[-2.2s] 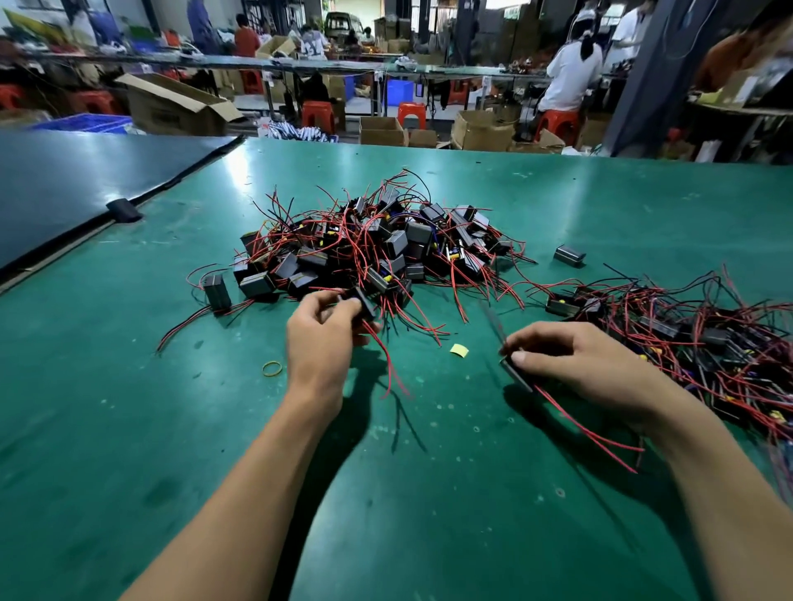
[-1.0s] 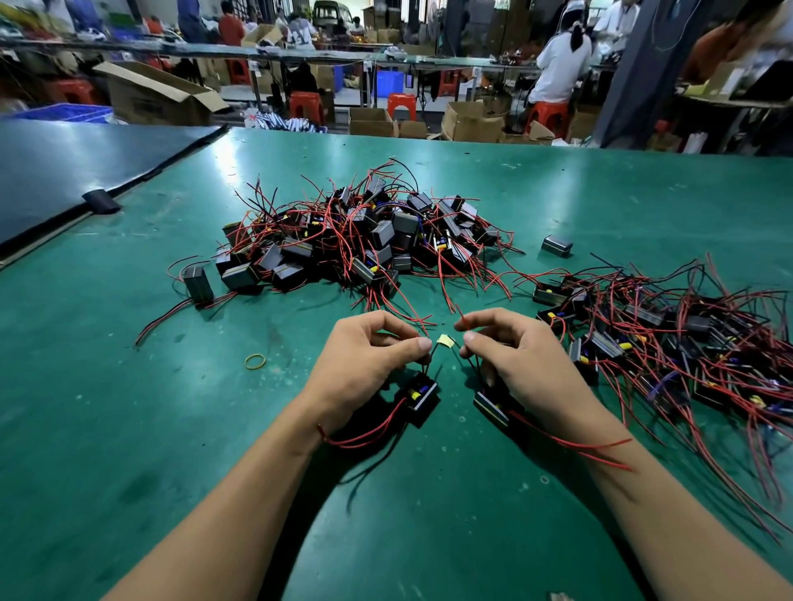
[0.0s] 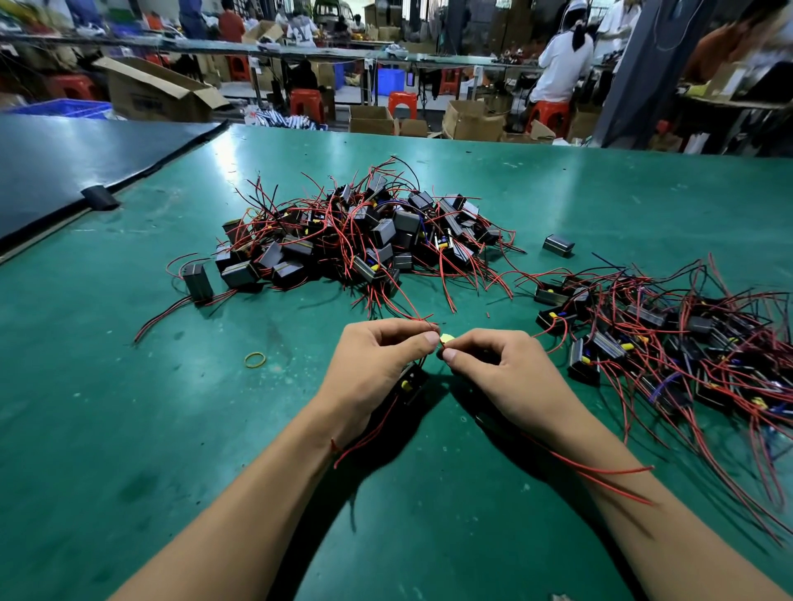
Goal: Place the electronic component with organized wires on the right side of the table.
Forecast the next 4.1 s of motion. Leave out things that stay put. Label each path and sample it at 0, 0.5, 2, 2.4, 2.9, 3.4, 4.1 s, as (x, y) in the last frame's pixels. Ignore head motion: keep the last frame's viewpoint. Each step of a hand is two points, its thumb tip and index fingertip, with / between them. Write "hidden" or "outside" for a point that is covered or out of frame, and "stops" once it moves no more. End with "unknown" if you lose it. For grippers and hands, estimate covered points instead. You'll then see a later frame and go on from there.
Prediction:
black electronic module with red wires: (490, 412) (488, 414) (492, 429) (495, 437) (497, 441) (499, 448) (496, 454)
left hand: (435, 338)/(438, 334) (434, 333)/(438, 326) (439, 332)/(443, 332) (444, 340)/(449, 335) (438, 337)/(442, 332) (440, 345)/(444, 339) (449, 352)/(453, 348)
right hand: (446, 352)/(442, 358) (446, 347)/(441, 347) (446, 333)/(446, 327) (449, 329)/(453, 345) (458, 322)/(457, 332) (450, 342)/(450, 330) (450, 344)/(453, 364)

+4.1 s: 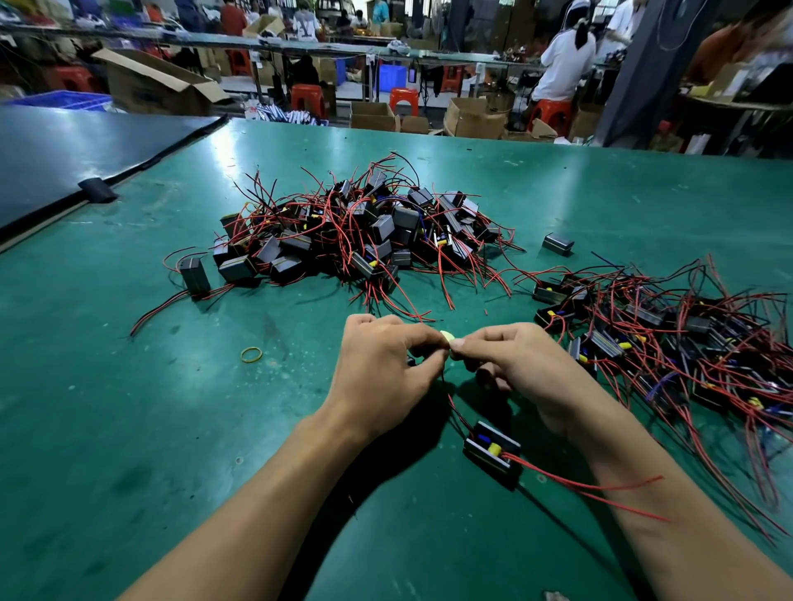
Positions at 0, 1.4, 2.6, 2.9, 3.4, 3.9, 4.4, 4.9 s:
black electronic module with red wires: (493, 451) (481, 453) (465, 466) (464, 463) (461, 460) (461, 462) (469, 478) (463, 453)
left hand: (447, 349)/(451, 345) (434, 345)/(440, 342) (435, 352)/(440, 349) (433, 350)/(438, 348) (438, 344)/(444, 339) (416, 340)/(422, 339) (420, 353)/(427, 351) (428, 341)/(426, 327)
right hand: (448, 341)/(451, 361) (449, 341)/(445, 333) (447, 351)/(446, 340) (446, 346)/(444, 341) (444, 338)/(451, 348) (461, 342)/(464, 343) (419, 386)/(427, 356) (428, 351)/(429, 337)

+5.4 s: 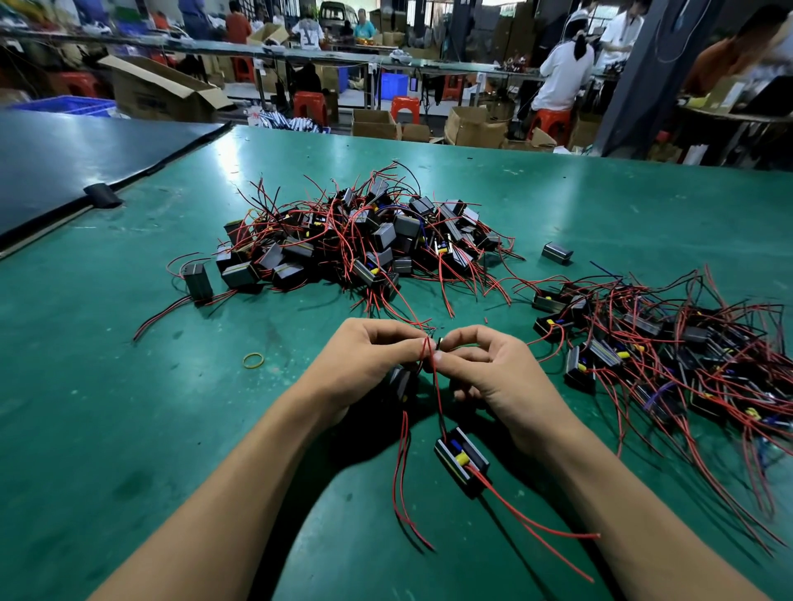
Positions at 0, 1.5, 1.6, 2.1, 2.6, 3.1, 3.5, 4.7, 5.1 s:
black electronic module with red wires: (401, 382) (397, 392) (394, 394) (389, 398) (387, 405) (390, 408) (391, 409) (392, 408) (385, 402)
black electronic module with red wires: (462, 460) (495, 458) (495, 461) (496, 463) (497, 471) (501, 481) (503, 485) (506, 490) (497, 476)
left hand: (428, 347)/(431, 348) (434, 345)/(435, 357) (436, 346)/(433, 364) (435, 352)/(435, 368) (432, 357)/(429, 375) (438, 364)/(432, 378) (435, 367)/(432, 377) (437, 370)/(444, 373) (428, 365)/(432, 370)
right hand: (427, 357)/(440, 349) (443, 340)/(445, 342) (442, 340)/(445, 345) (446, 361)/(436, 343) (440, 361)/(430, 345) (442, 352)/(447, 367) (443, 353)/(446, 379) (442, 360)/(451, 387) (444, 366)/(436, 348)

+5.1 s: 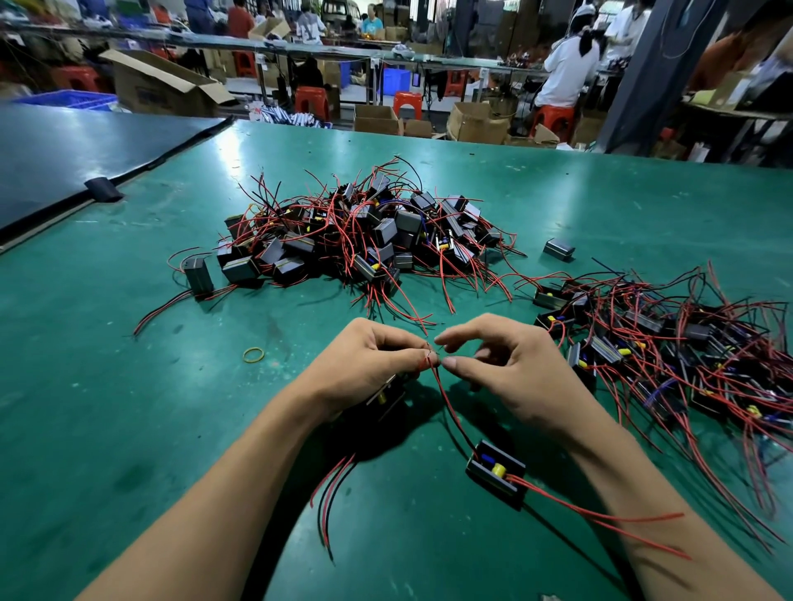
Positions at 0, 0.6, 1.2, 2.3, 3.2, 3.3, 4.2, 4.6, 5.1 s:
black electronic module with red wires: (385, 398) (391, 402) (384, 399) (382, 391) (385, 396) (384, 395) (427, 367) (468, 345) (462, 344)
black electronic module with red wires: (497, 472) (505, 482) (493, 471) (490, 463) (493, 468) (492, 468) (487, 443) (495, 403) hidden
left hand: (428, 360)/(433, 366) (437, 365)/(440, 367) (429, 358)/(433, 364) (429, 351)/(428, 360) (430, 355)/(433, 362) (429, 354)/(432, 361) (421, 334)/(431, 333) (430, 346)/(446, 345) (417, 353)/(433, 321)
right hand: (444, 362)/(437, 344) (445, 352)/(455, 372) (445, 357)/(440, 342) (448, 355)/(445, 341) (448, 343)/(451, 342) (447, 348)/(449, 340) (476, 322)/(474, 336) (479, 308)/(491, 292) (440, 352)/(442, 324)

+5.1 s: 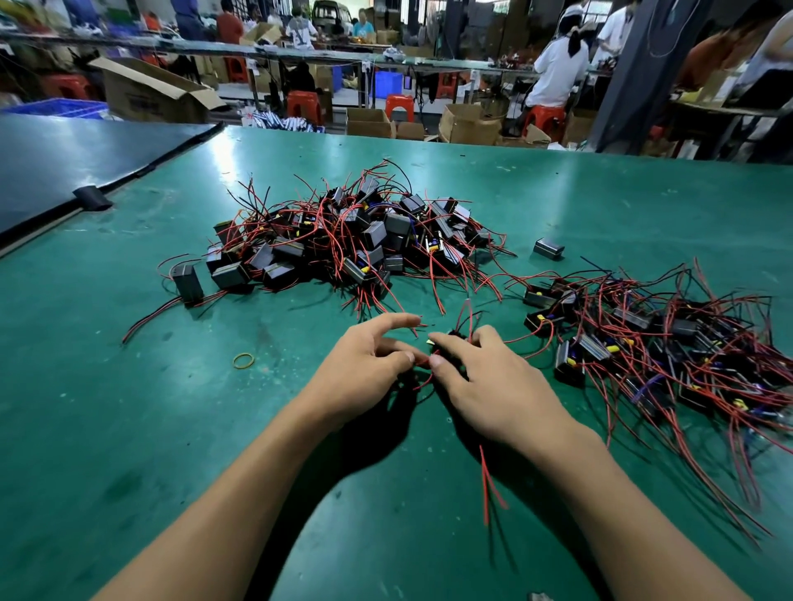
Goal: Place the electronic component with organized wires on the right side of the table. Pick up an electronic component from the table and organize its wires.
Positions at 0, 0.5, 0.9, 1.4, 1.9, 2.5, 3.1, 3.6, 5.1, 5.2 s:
black electronic module with red wires: (451, 344) (467, 343) (519, 320) (585, 291) stops
black electronic module with red wires: (356, 271) (356, 271) (356, 271) (356, 271) (348, 311) hidden hidden (368, 371) hidden hidden
black electronic module with red wires: hidden hidden hidden hidden hidden (375, 281) (424, 277) (456, 305) (510, 338) (513, 329)
left hand: (407, 355)/(422, 322) (409, 313)/(418, 322) (393, 293)/(416, 322) (355, 313)/(362, 308) (349, 294)/(350, 302) (356, 321)/(356, 308) (312, 279)/(331, 287) (388, 322)/(387, 334) (394, 339)/(402, 302) (369, 324)/(372, 285)
right hand: (429, 354)/(431, 325) (459, 339)/(454, 319) (576, 291)/(585, 269) (365, 292)/(385, 277) (337, 335)/(362, 337) (358, 296)/(371, 264) (419, 257)/(416, 271) (472, 285)/(432, 297) (502, 294)/(478, 342) (513, 290)/(480, 333)

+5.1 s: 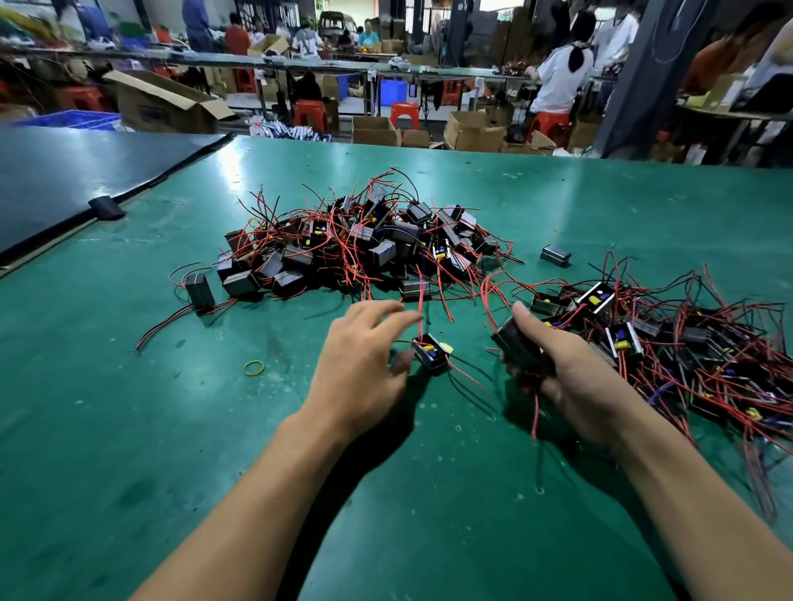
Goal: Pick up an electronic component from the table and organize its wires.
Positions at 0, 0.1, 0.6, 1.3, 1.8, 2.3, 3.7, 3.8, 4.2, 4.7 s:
black electronic module with red wires: hidden hidden hidden (385, 384) (380, 380) (394, 404) (395, 400) (393, 398) (397, 395) hidden
black electronic module with red wires: (519, 346) (523, 337) (460, 369) (501, 313) (462, 404) (465, 426) (482, 420) stops
black electronic module with red wires: (430, 354) (431, 353) (423, 337) (431, 315) stops
left hand: (403, 346)/(411, 309) (378, 331)/(381, 293) (364, 327)/(366, 316) (403, 338)/(410, 343) (404, 341)/(408, 344) (426, 367)/(430, 374) (407, 353)/(409, 341) (405, 346)/(409, 335) (399, 335)/(399, 328) (430, 346)/(439, 339)
right hand: (511, 302)/(488, 349) (522, 298)/(489, 340) (456, 329)/(434, 358) (516, 306)/(494, 303) (480, 420)/(457, 402) (463, 359)/(459, 369) (480, 344)/(479, 343) (484, 344)/(482, 343) (469, 368)/(471, 362) (468, 344)/(458, 350)

